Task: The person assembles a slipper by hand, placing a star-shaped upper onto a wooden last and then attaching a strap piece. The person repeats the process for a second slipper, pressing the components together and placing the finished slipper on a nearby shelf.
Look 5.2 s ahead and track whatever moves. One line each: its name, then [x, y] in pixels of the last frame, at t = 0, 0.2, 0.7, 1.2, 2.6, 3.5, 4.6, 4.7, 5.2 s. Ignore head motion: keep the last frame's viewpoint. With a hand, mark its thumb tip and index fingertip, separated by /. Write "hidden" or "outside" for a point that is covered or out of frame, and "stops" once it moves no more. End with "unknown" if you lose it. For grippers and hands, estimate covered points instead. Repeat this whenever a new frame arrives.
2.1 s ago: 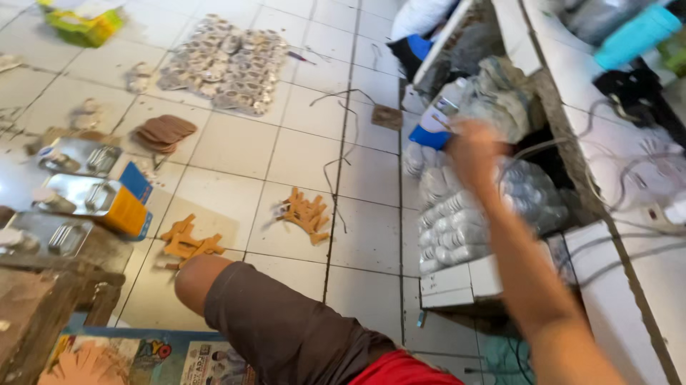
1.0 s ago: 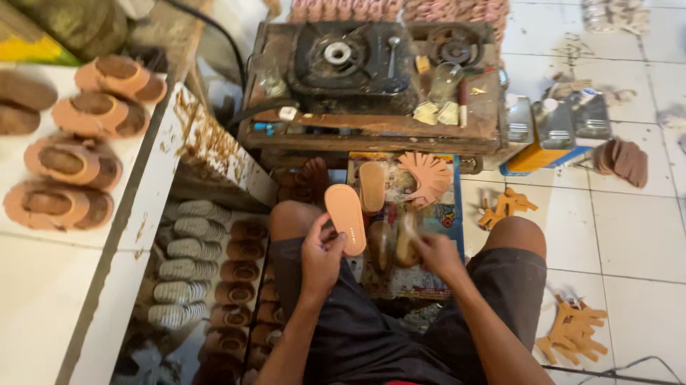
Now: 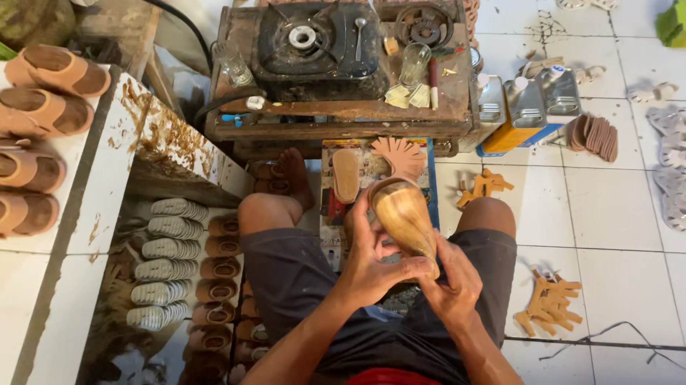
wooden shoe last: [406, 221] [406, 222] [399, 271] [432, 297] [362, 170] [408, 117] [427, 179] [425, 180] [400, 237]
tan insole: [388, 189] [391, 189] [418, 274] [429, 255] [373, 178] [413, 136] hidden hidden hidden
star-shaped tan leather upper: [401, 157] [401, 157] [401, 157] [401, 157] [397, 155] [503, 161] [468, 211] [469, 211] [393, 226]
left hand: [423, 267]/[377, 187] [424, 267]/[380, 184] [399, 307]/[376, 221] [429, 344]/[415, 243] [372, 179]/[348, 153] [422, 115]/[399, 104] [440, 234]/[395, 147] [436, 230]/[391, 147] [408, 271]/[390, 200]
right hand: [415, 258]/[438, 230] [417, 258]/[440, 231] [443, 268]/[405, 241] [462, 258]/[408, 244] [381, 133]/[398, 119] [512, 117]/[521, 107] [427, 226]/[458, 196] [425, 227]/[455, 197] [435, 236]/[432, 213]

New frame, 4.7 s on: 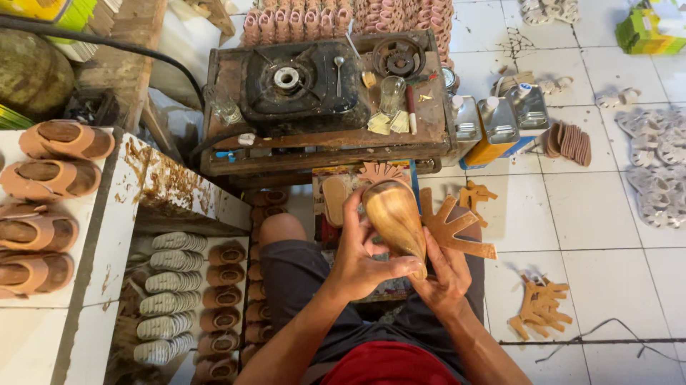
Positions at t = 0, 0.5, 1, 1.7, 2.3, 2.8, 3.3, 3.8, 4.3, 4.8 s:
wooden shoe last: [394, 222] [378, 272] [380, 294] [385, 322] [382, 363] [380, 369] [382, 375] stops
star-shaped tan leather upper: [450, 229] [383, 246] [366, 270] [373, 291] [370, 321] [369, 331] [374, 322] stops
left hand: [409, 263]/[367, 189] [389, 300]/[371, 234] [390, 281]/[384, 232] [395, 343]/[399, 282] outside/[390, 317] outside/[368, 313] [371, 344]/[372, 321] [375, 345]/[375, 319] [378, 342]/[376, 317] [378, 348]/[373, 322]
right hand: [404, 256]/[426, 230] [412, 265]/[407, 245] [381, 276]/[402, 238] [392, 297]/[388, 282] [390, 332]/[384, 312] [384, 346]/[381, 330] [386, 348]/[383, 330] [389, 348]/[384, 332] [392, 346]/[385, 327] [389, 348]/[383, 332]

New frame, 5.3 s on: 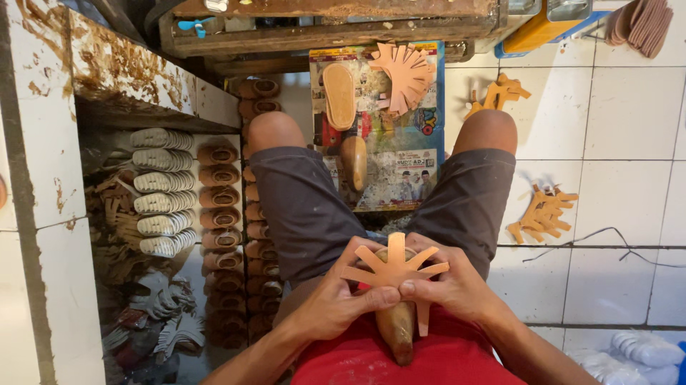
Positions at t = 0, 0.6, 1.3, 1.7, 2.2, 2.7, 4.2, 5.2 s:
wooden shoe last: [396, 315] [380, 315] [367, 318] [369, 320] [358, 327] [372, 329] [385, 290] [424, 333]
star-shaped tan leather upper: [394, 275] [368, 288] [364, 287] [360, 289] [349, 299] [361, 292] [391, 251] [444, 322]
left hand: [393, 291]/[388, 258] [367, 305]/[357, 262] [351, 302]/[341, 262] [351, 305]/[343, 264] [336, 316]/[334, 278] [356, 318]/[347, 291] [362, 258]/[377, 246] [401, 309]/[422, 291]
right hand: [403, 285]/[394, 262] [405, 295]/[398, 285] [429, 296]/[419, 301] [415, 288]/[406, 295] [398, 295]/[389, 296] [411, 304]/[378, 226] [400, 266]/[389, 234] [454, 341]/[437, 302]

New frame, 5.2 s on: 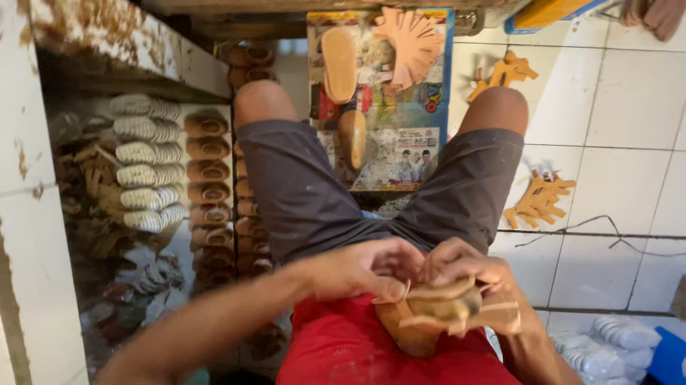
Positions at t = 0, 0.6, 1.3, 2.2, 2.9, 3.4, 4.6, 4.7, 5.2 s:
wooden shoe last: [423, 319] [393, 295] [392, 309] [394, 311] [396, 320] [378, 302] [382, 304] [383, 304] [388, 308]
star-shaped tan leather upper: [445, 308] [399, 263] [403, 283] [404, 292] [408, 308] [375, 282] [385, 282] [386, 283] [390, 290]
left hand: [401, 294]/[422, 275] [390, 278]/[381, 224] [399, 285]/[395, 255] [396, 300]/[390, 264] [401, 328]/[400, 286] [361, 280]/[360, 248] [377, 284]/[378, 254] [378, 284]/[378, 253] [383, 299]/[383, 274]
right hand: [456, 329]/[438, 287] [403, 285]/[402, 211] [406, 236]/[412, 239] [429, 268]/[419, 252] [430, 312]/[417, 289] [410, 264]/[400, 254] [418, 264]/[413, 252] [415, 255]/[410, 251] [406, 263]/[390, 255]

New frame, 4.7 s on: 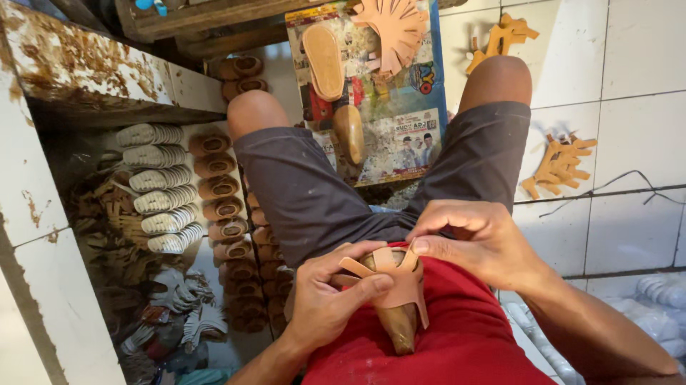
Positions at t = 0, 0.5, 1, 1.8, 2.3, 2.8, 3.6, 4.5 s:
wooden shoe last: [394, 303] [399, 305] [399, 298] [406, 326] [404, 306] [407, 327] [400, 216] [411, 108]
star-shaped tan leather upper: [394, 280] [400, 287] [403, 273] [412, 307] [405, 288] [410, 315] [404, 203] [417, 105]
left hand: [387, 283]/[384, 250] [393, 298]/[390, 273] [405, 283]/[376, 212] [395, 289]/[446, 236] [385, 288]/[384, 274] [398, 299]/[433, 263] [390, 217]/[384, 168] [419, 123]/[406, 79]
right hand: [421, 248]/[416, 245] [412, 257]/[397, 250] [435, 270]/[427, 191] [448, 316]/[424, 222] [427, 295]/[412, 202] [440, 332]/[420, 222] [433, 196]/[441, 145] [574, 129]/[605, 111]

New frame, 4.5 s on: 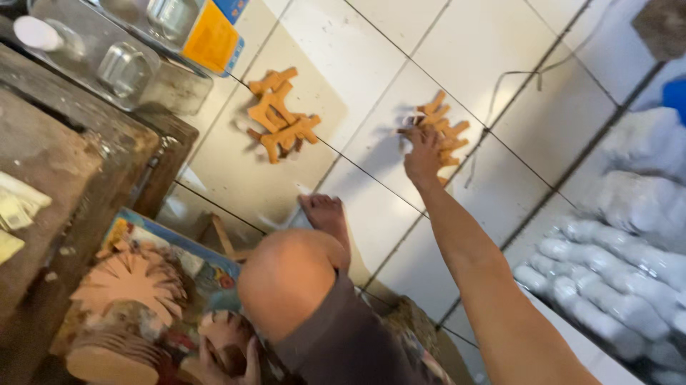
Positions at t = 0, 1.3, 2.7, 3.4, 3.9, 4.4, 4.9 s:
wooden shoe last: [220, 344] outside hidden outside outside outside outside
star-shaped tan leather upper: [225, 329] [208, 365] hidden outside outside outside outside
tan leather strap piece: [434, 134] [384, 230] outside outside outside outside outside
left hand: [251, 323]/[193, 312] [245, 361]/[179, 358] outside outside outside outside outside
right hand: [399, 150]/[405, 115] [374, 219]/[396, 206] outside outside outside outside outside

